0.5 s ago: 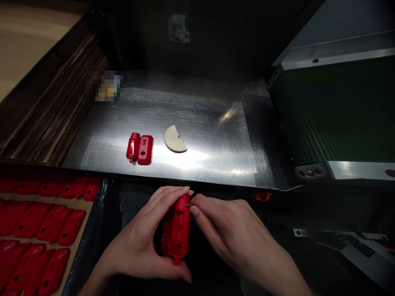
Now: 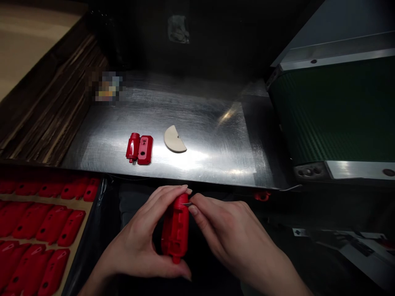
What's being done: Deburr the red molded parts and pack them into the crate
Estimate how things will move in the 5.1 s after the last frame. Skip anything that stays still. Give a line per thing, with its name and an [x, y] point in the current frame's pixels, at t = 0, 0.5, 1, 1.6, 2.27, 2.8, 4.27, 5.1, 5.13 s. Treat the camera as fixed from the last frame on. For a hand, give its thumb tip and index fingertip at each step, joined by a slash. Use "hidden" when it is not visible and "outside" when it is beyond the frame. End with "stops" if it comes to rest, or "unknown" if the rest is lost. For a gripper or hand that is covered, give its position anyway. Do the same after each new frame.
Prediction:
red molded plastic part: [176, 228] [178, 231] [179, 226] [147, 186] [134, 184] [137, 185] [143, 190] [173, 210] [172, 210]
beige half-round pad: [174, 141] [174, 141] [174, 141] [174, 141] [159, 184] [162, 180] [190, 138] [194, 138] [194, 138]
white utility knife: [188, 204] [189, 208] [202, 190] [225, 149] stops
left hand: [189, 281]/[186, 189] [189, 287]/[188, 193] [189, 273]/[188, 189] [135, 194]/[146, 167] [147, 194]/[123, 174] [152, 195]/[126, 175] [134, 198]/[138, 173] [176, 215]/[178, 201] [175, 215]/[176, 201]
right hand: [192, 207]/[193, 220] [192, 211]/[196, 226] [203, 193]/[200, 208] [192, 142]/[193, 135] [158, 194]/[163, 195] [161, 194]/[162, 193] [191, 146]/[199, 137] [249, 187]/[254, 194] [251, 190]/[257, 197]

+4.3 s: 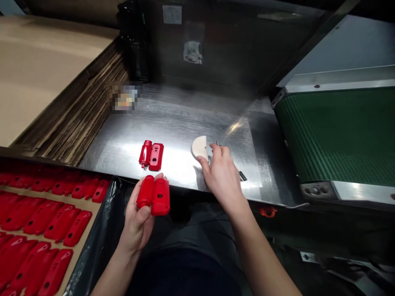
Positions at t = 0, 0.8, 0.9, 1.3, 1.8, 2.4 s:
red molded plastic part: [154, 195] [178, 218] [177, 218] [175, 212] [170, 210] [177, 218]
orange air blow gun: [267, 211] [271, 215] [274, 218] [250, 233] [217, 254] [248, 245]
left hand: [148, 202]/[149, 178] [182, 223]/[183, 209] [180, 223]/[181, 209] [178, 213]/[177, 204] [174, 211]/[174, 208] [164, 226]/[181, 211]
right hand: [201, 156]/[208, 148] [255, 201]/[260, 209] [257, 205]/[263, 212] unknown

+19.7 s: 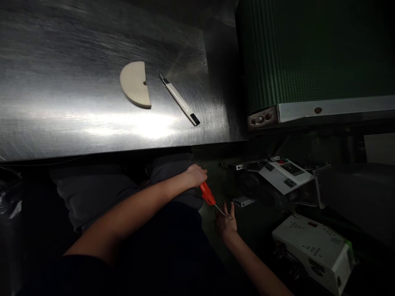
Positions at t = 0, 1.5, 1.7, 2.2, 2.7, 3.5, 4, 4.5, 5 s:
right hand: [218, 222]/[216, 212] [216, 217]/[217, 213] [217, 217]/[217, 213] [218, 217]/[216, 211] [218, 217]/[215, 210] [218, 207]/[221, 207] [220, 205]/[224, 208] [226, 212]/[224, 213] [225, 214]/[225, 216]

